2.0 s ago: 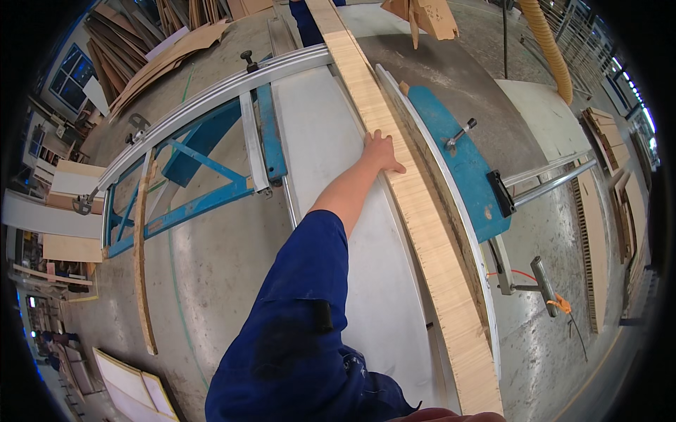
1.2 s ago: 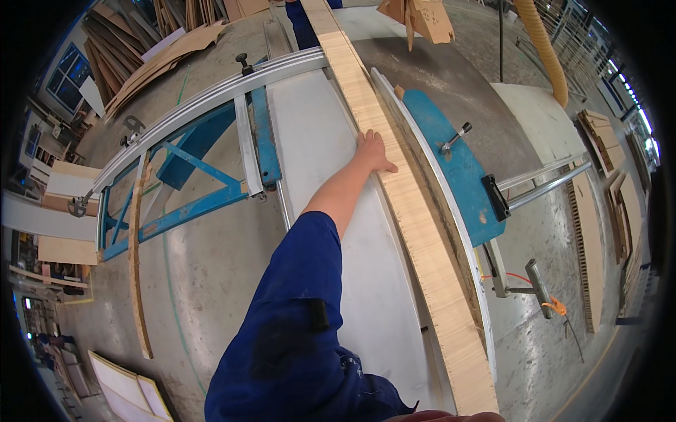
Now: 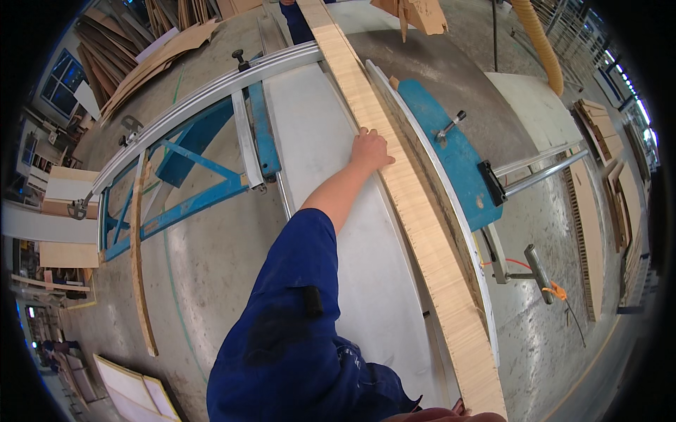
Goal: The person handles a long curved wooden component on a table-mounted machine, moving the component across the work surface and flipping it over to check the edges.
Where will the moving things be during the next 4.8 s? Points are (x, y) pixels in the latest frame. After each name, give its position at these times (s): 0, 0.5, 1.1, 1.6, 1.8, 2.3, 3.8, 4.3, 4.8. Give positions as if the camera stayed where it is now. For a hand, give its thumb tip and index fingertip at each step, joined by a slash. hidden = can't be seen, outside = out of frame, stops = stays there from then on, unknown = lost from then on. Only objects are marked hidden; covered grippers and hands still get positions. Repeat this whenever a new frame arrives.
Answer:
left hand: (391, 165)/(380, 149) (397, 175)/(381, 147) (393, 167)/(376, 143) (392, 162)/(375, 140) (391, 161)/(374, 137) (388, 156)/(372, 135) (387, 157)/(375, 140) (391, 169)/(373, 140) (390, 164)/(379, 136)
right hand: (469, 411)/(471, 400) (469, 410)/(468, 401) (469, 406)/(467, 395) (468, 402)/(467, 392) (468, 399)/(467, 389) (467, 395)/(466, 385) (463, 384)/(461, 373) (461, 379)/(459, 368) (460, 374)/(458, 363)

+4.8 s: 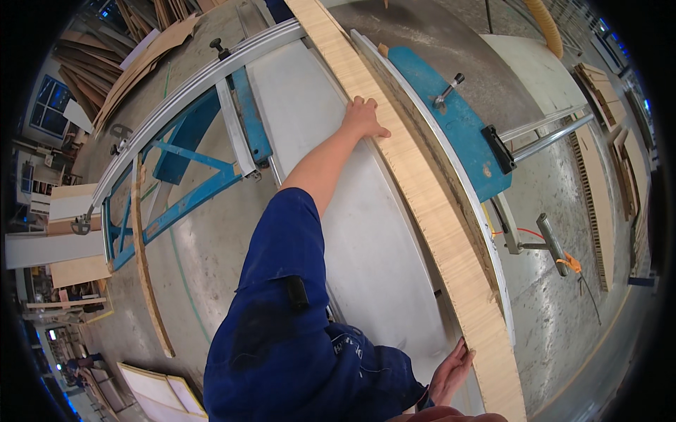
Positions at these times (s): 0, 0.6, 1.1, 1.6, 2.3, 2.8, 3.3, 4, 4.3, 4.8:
long curved light wooden panel: (399, 152) (398, 148) (405, 155) (433, 216) (440, 215) (412, 175) (416, 179) stops
left hand: (387, 135)/(372, 107) (381, 129)/(368, 108) (381, 124)/(367, 99) (369, 123)/(355, 94) (367, 123)/(354, 96) (381, 131)/(365, 107) (395, 149)/(374, 120) (393, 147)/(371, 116) (391, 145)/(368, 116) (391, 143)/(368, 110)
right hand: (476, 352)/(474, 340) (473, 346)/(472, 333) (468, 342)/(468, 333) (481, 390)/(481, 381) outside stops

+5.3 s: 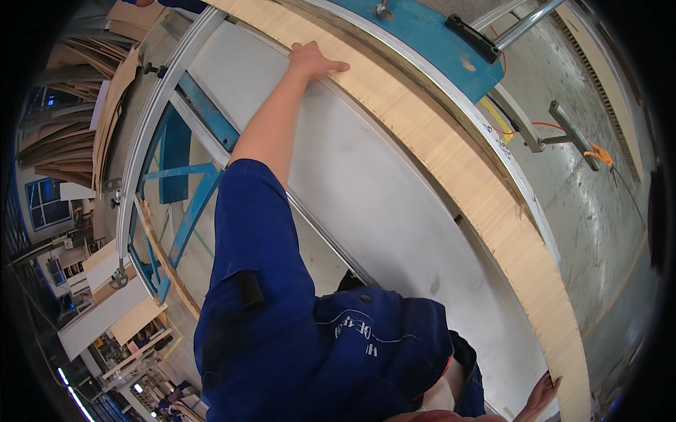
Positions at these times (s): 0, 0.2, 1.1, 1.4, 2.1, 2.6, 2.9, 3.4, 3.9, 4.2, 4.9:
long curved light wooden panel: (384, 95) (382, 92) (382, 91) (386, 94) (397, 96) (397, 95) (398, 96) (397, 96) (403, 99) (391, 105) (386, 106)
right hand: (562, 377)/(561, 367) (562, 376)/(562, 367) (566, 382)/(563, 374) (595, 329)/(600, 327) (430, 82)/(422, 78) (428, 80)/(426, 79) (430, 80)/(426, 80) (425, 76)/(426, 72) (444, 246)/(448, 236) (497, 267)/(487, 263) (431, 96)/(427, 88)

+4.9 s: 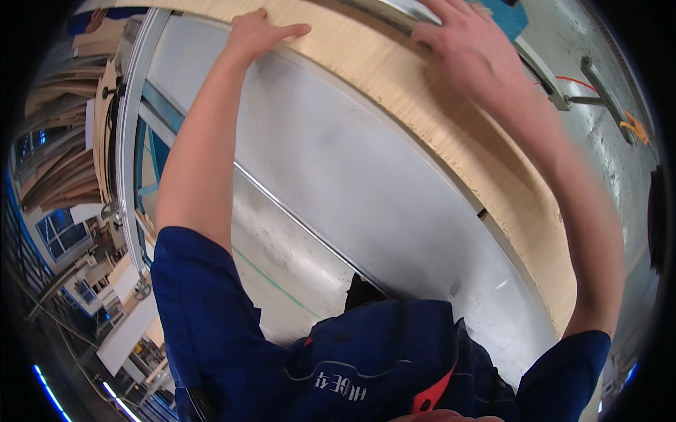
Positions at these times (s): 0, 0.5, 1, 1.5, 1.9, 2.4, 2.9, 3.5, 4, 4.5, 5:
long curved light wooden panel: (382, 69) (408, 63) (404, 61) (405, 62) (404, 60) (406, 63) (393, 70) (394, 72) (392, 73) (391, 74) (370, 57)
left hand: (306, 27)/(266, 19) (323, 23)/(280, 17) (322, 23)/(283, 15) (322, 22)/(285, 15) (320, 21)/(280, 12) (318, 24)/(276, 13) (309, 26)/(268, 16) (307, 27)/(268, 19) (304, 27)/(262, 17) (305, 28)/(268, 18) (312, 30)/(270, 16)
right hand: (443, 58)/(436, 46) (426, 44)/(427, 42) (413, 29)/outside (423, 41)/(425, 32) (420, 39)/(430, 31) (447, 216)/(448, 201) (544, 251)/(535, 224) (546, 251)/(533, 229) (548, 255)/(536, 233) (547, 253)/(535, 231) (557, 305)/(557, 284)

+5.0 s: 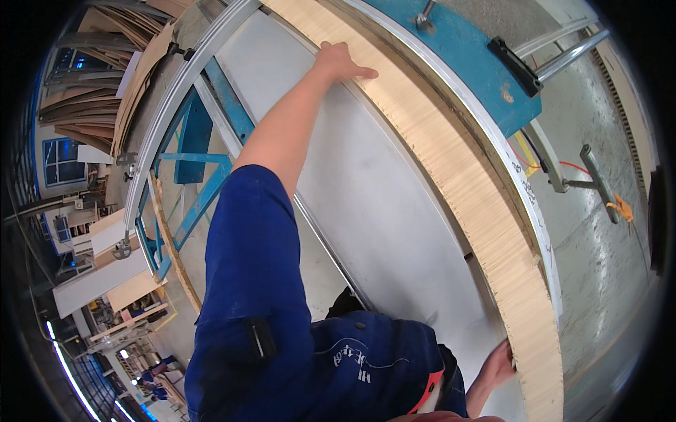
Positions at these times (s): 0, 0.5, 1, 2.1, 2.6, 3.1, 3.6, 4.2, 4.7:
long curved light wooden panel: (414, 114) (408, 109) (405, 106) (394, 91) (390, 89) (391, 89) (394, 89) stops
left hand: (375, 78)/(343, 52) (373, 81)/(343, 57) (378, 85)/(351, 53) (371, 75)/(341, 43) (369, 69)/(343, 43) (369, 64)/(343, 43) (368, 61)/(340, 45) (379, 78)/(351, 58) (379, 80)/(358, 51)
right hand: (526, 355)/(527, 338) (531, 379)/(531, 363) (532, 380)/(532, 360) (528, 365)/(521, 350) (530, 362)/(524, 344) (530, 359)/(528, 341) (529, 354)/(525, 338) (528, 349)/(525, 333) unknown

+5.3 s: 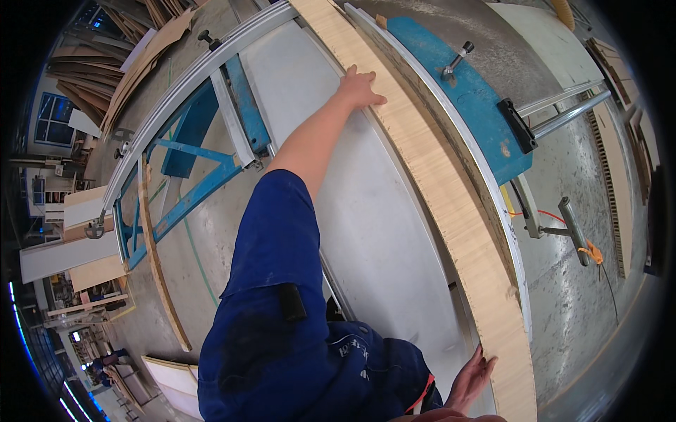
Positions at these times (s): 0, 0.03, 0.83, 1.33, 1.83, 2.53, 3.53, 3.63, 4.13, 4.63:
long curved light wooden panel: (401, 118) (401, 118) (399, 113) (398, 112) (396, 110) (392, 106) (394, 106) (394, 103) (394, 116) (397, 110)
left hand: (384, 102)/(373, 76) (384, 103)/(372, 75) (379, 94)/(370, 73) (387, 109)/(367, 75) (383, 103)/(362, 68) (379, 99)/(357, 66) (375, 99)/(356, 69) (379, 98)/(359, 72) (392, 109)/(363, 83) (390, 118)/(367, 81)
right hand: (498, 359)/(493, 345) (498, 358)/(493, 345) (497, 351)/(492, 337) (495, 347)/(490, 332) (492, 340)/(488, 324) (490, 335)/(487, 321) (490, 368)/(489, 357) (489, 368)/(488, 357) unknown

